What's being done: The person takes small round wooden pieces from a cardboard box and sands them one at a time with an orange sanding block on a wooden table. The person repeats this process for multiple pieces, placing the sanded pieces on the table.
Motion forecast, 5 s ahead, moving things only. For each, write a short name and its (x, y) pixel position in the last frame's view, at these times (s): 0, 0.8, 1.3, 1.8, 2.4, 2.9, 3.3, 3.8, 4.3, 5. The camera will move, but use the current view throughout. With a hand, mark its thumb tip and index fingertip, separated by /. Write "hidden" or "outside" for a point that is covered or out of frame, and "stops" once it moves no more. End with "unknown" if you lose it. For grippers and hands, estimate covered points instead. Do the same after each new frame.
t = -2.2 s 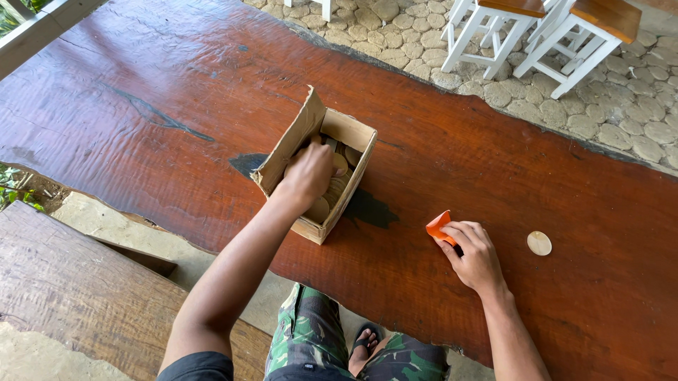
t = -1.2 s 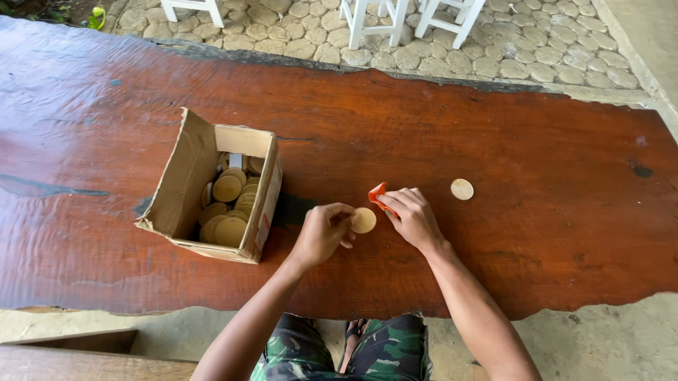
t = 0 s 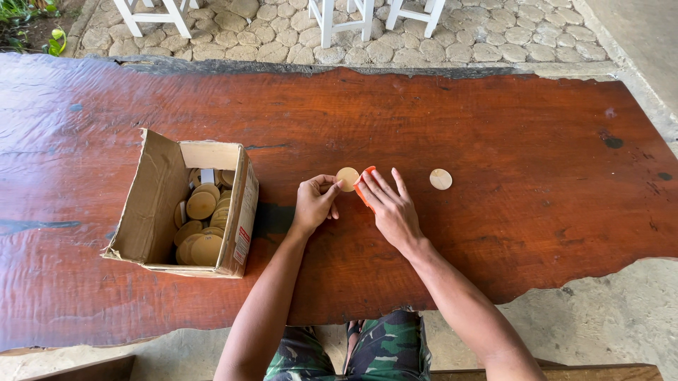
orange sanding pad: (367, 185) (359, 191) (352, 195) (364, 186) (353, 194) (362, 187) (360, 189) (349, 202) (358, 189) (360, 189)
right hand: (372, 199)/(358, 182) (365, 202)/(350, 191) (363, 206)/(345, 197) (373, 203)/(355, 184) (363, 208)/(345, 195) (368, 205)/(353, 184) (364, 206)/(352, 187) (359, 213)/(339, 201) (368, 206)/(349, 190) (368, 207)/(350, 189)

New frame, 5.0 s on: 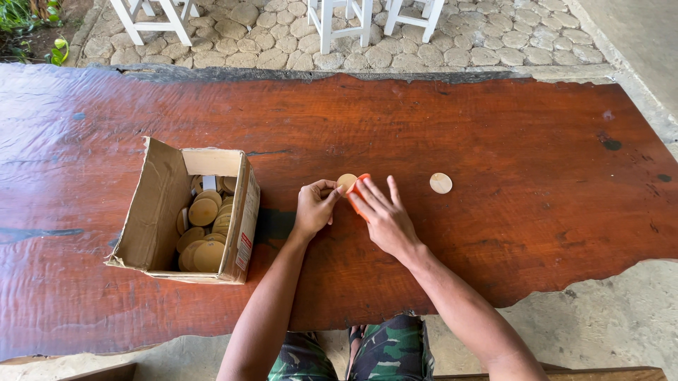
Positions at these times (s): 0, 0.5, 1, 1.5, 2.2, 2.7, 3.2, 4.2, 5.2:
orange sanding pad: (360, 194) (358, 195) (353, 200) (362, 191) (360, 193) (351, 202) (354, 199) (350, 206) (349, 204)
right hand: (369, 212)/(351, 195) (364, 213)/(347, 197) (360, 216)/(344, 205) (369, 211)/(352, 191) (371, 211)/(352, 194) (361, 217)/(344, 206) (360, 215)/(346, 202) (351, 224)/(341, 212) (360, 221)/(340, 209)

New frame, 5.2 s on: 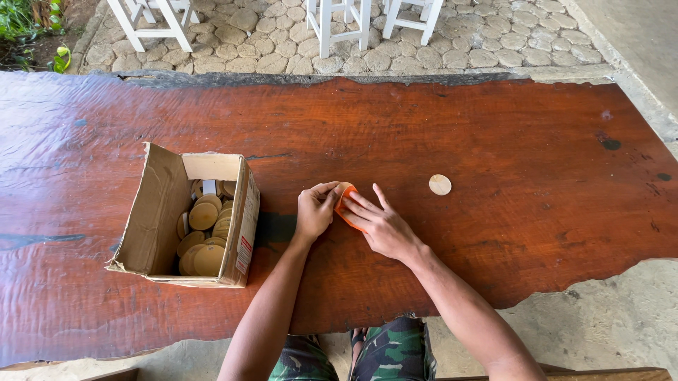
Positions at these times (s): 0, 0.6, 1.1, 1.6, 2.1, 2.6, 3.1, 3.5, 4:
orange sanding pad: (349, 207) (351, 199) (349, 203) (357, 192) (348, 208) (356, 197) (352, 201) (350, 207) (354, 200)
right hand: (360, 224)/(340, 213) (368, 218)/(343, 207) (369, 219)/(342, 211) (377, 215)/(350, 197) (371, 221)/(340, 212) (376, 215)/(347, 201) (371, 216)/(346, 210) (371, 221)/(342, 215) (372, 216)/(348, 205)

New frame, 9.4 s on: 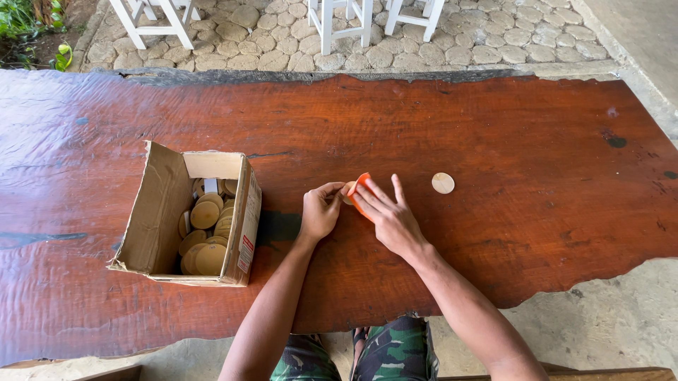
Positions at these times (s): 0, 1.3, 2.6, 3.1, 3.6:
small round wooden disc: (349, 193) (349, 189) (343, 182) (355, 189) (368, 199)
orange sanding pad: (360, 195) (353, 206) (370, 190) (361, 217) (364, 218)
left hand: (346, 188)/(352, 187) (341, 188)/(347, 186) (333, 180)/(337, 178) (348, 185)/(352, 182) (346, 182)/(357, 186)
right hand: (378, 211)/(354, 196) (373, 220)/(346, 210) (385, 210)/(366, 191) (357, 219)/(363, 207) (360, 214)/(370, 182)

